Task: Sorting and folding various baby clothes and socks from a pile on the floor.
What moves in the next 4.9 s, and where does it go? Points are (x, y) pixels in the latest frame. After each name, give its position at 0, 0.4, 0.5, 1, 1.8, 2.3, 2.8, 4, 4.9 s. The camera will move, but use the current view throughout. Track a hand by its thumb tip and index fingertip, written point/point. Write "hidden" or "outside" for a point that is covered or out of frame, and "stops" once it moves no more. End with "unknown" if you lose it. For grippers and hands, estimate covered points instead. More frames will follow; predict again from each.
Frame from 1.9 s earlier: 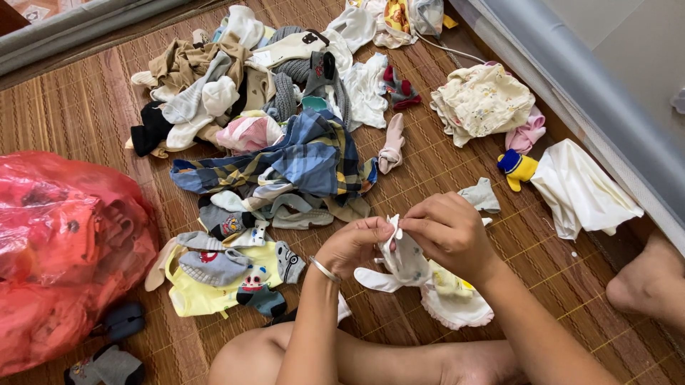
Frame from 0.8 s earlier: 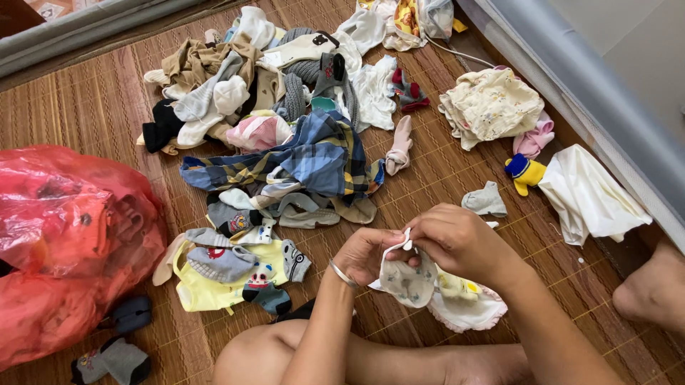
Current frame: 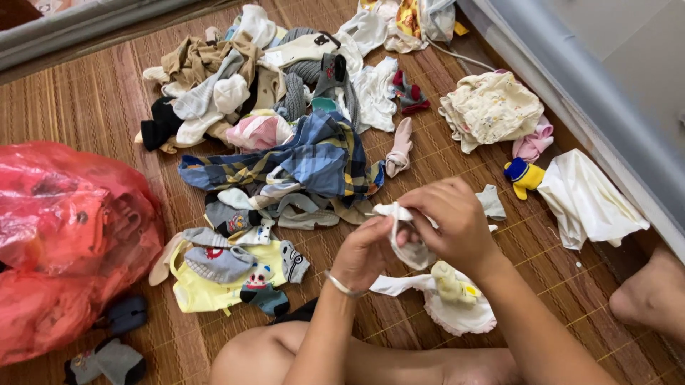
white bib with small printed pattern: (409, 240) (370, 226) (364, 227) (355, 254) (521, 111) stops
white bib with pink frilled edge: (456, 310) (456, 310) (456, 310) (456, 310) (456, 310) (432, 240) (464, 220) (428, 242) (420, 255)
left hand: (391, 217)/(403, 229) (362, 195)/(372, 206) (359, 194)/(365, 204) (282, 184)/(286, 188) (349, 200)/(342, 197) (428, 271)/(415, 236) (367, 202)/(361, 206) (367, 212)/(378, 187) (403, 211)/(398, 207)
right hand: (409, 213)/(409, 207) (401, 229)/(393, 218) (403, 218)/(397, 211) (385, 273)/(392, 268) (502, 152)/(509, 145) (425, 231)/(426, 230) (478, 193)/(476, 174) (482, 173)/(458, 189) (433, 207)/(427, 205)

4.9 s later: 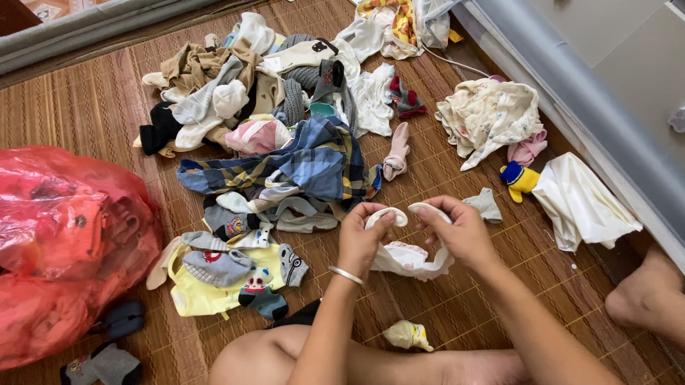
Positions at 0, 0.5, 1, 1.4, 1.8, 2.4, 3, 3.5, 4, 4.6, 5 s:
white bib with pink frilled edge: (410, 259) (416, 258) (416, 263) (415, 261) (415, 257) (420, 256) (392, 248) (419, 206) (394, 216) (509, 95) (507, 103)
left hand: (393, 216)/(388, 212) (396, 222)/(387, 216) (405, 218)/(395, 218) (401, 215)/(400, 213) (406, 224)/(403, 214) (374, 205)/(377, 215) (358, 238)/(343, 223) (358, 225)/(365, 226) (383, 218)/(375, 197) (337, 196)/(335, 184) (331, 199)/(329, 191)
right hand: (422, 211)/(417, 209) (408, 221)/(402, 218) (408, 224)/(405, 220) (408, 223)/(405, 222) (420, 216)/(417, 211) (447, 179)/(449, 174) (411, 231)/(423, 228) (447, 196)/(448, 196) (399, 218)/(392, 201) (524, 93)/(533, 84) (525, 99)/(527, 98)

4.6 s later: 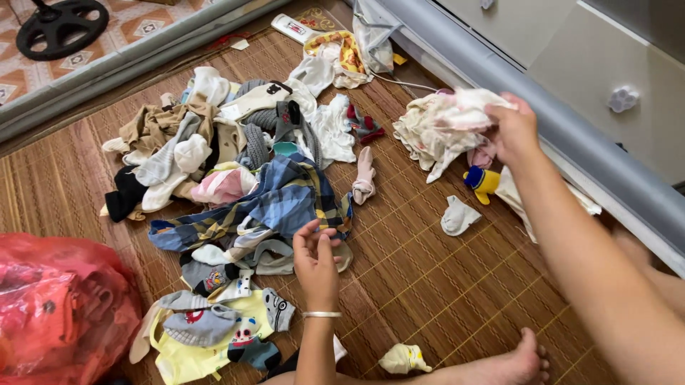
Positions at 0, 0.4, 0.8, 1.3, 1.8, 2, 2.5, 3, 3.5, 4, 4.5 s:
white bib with pink frilled edge: (467, 115) (469, 123) (473, 162) (471, 172) stops
small pale grey sock: (458, 216) (458, 216) (458, 216) (411, 251) (429, 297) (429, 297) hidden hidden hidden hidden hidden
blue and yellow plaid cloth: (278, 201) (278, 201) (278, 201) (278, 201) (278, 201) (278, 201) (353, 217) (356, 214) (359, 276) (312, 268) (348, 268)
purple, teal and beige patchwork cloth: hidden hidden hidden hidden hidden hidden (391, 256) (378, 211) stops
left hand: (324, 235)/(320, 222) (320, 237)/(316, 228) (294, 235)/(293, 227) (220, 264)/(217, 257) (256, 273)/(225, 265) (281, 263)/(235, 245) (377, 274)/(367, 271) (325, 239)/(331, 259) (344, 263)/(348, 249) (296, 276)/(299, 266) (297, 259)/(306, 251)
right hand: (483, 106)/(490, 96) (486, 110)/(488, 110) (498, 151)/(507, 152) (414, 252)/(418, 245) (369, 338)/(369, 311) (362, 356)/(360, 327) (385, 283)/(398, 277) (377, 192)/(392, 183) (374, 263)/(367, 253) (381, 280)/(369, 251) (396, 266)/(394, 255)

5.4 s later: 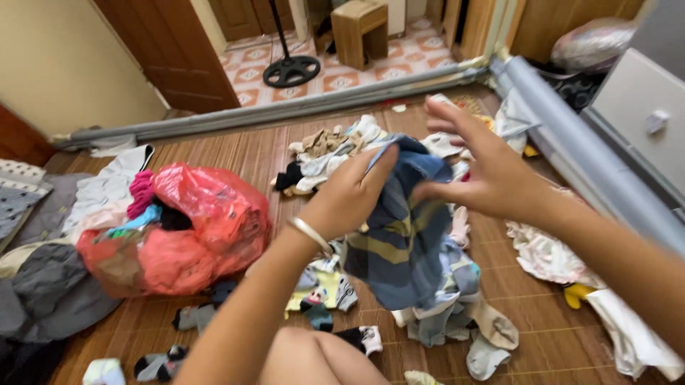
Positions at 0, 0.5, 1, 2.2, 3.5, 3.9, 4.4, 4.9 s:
blue and yellow plaid cloth: (400, 227) (465, 194) (436, 229) (510, 265) hidden (460, 232) (443, 235) (432, 259)
left hand: (393, 160)/(392, 155) (420, 164)/(389, 160) (428, 181)/(433, 175) (349, 146)/(343, 148) unknown
right hand: (425, 182)/(427, 111) (569, 132)/(546, 132) (596, 168)/(594, 110) (682, 159)/(657, 166) (576, 288)/(521, 347) (650, 223)/(532, 201) (592, 225)/(490, 255) (623, 201)/(630, 165)

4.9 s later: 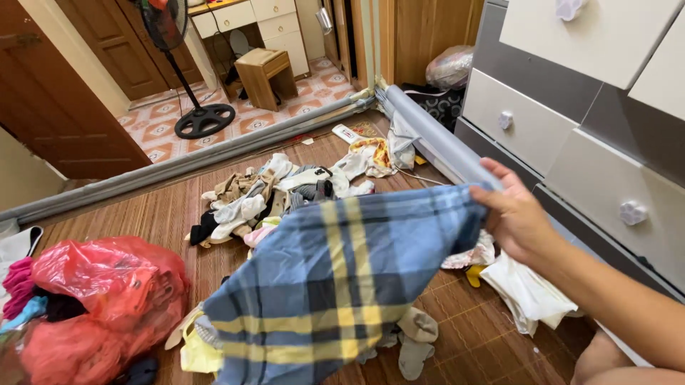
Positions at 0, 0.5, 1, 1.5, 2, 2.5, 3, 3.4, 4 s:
blue and yellow plaid cloth: (337, 278) (403, 272) (390, 274) (346, 251) (360, 253) (439, 287) (443, 256) (483, 269) (476, 295)
left hand: (202, 342)/(288, 327) (306, 273)/(317, 274) (296, 264)/(308, 269) (233, 253)/(239, 238) (250, 222)/(252, 233) (414, 242)/(412, 241) (403, 225)/(400, 222) (437, 275)/(439, 269) (405, 328)/(389, 292)
right hand: (472, 190)/(475, 160) (480, 188)/(469, 181) (466, 221)/(458, 184) (466, 236)/(463, 191) (482, 206)/(490, 211) (464, 249)/(447, 229) (479, 235)/(486, 226) (535, 328)/(515, 319) (476, 350)/(461, 311)

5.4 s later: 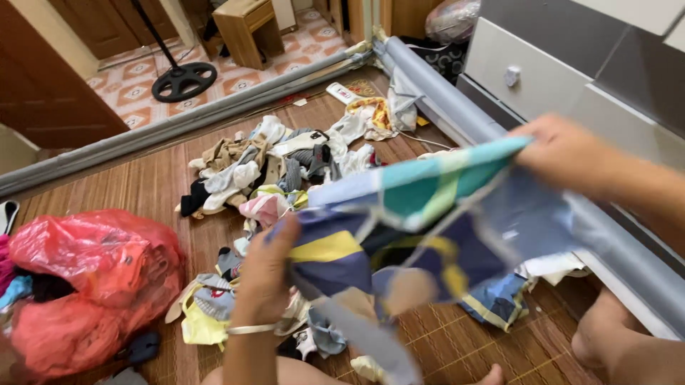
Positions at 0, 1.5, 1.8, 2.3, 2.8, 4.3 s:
purple, teal and beige patchwork cloth: (412, 235) (392, 322) (371, 271) (378, 212) (404, 215) (478, 277)
left hand: (284, 218)/(308, 220) (328, 283)/(324, 284) (278, 259)/(275, 262) (252, 210)/(244, 188) (393, 162)/(394, 184) (430, 262)/(417, 253)
right hand: (517, 164)/(501, 167) (443, 304)/(448, 306) (473, 213)/(469, 213) (511, 170)/(502, 160) (460, 184)/(453, 192) (506, 279)/(504, 244)

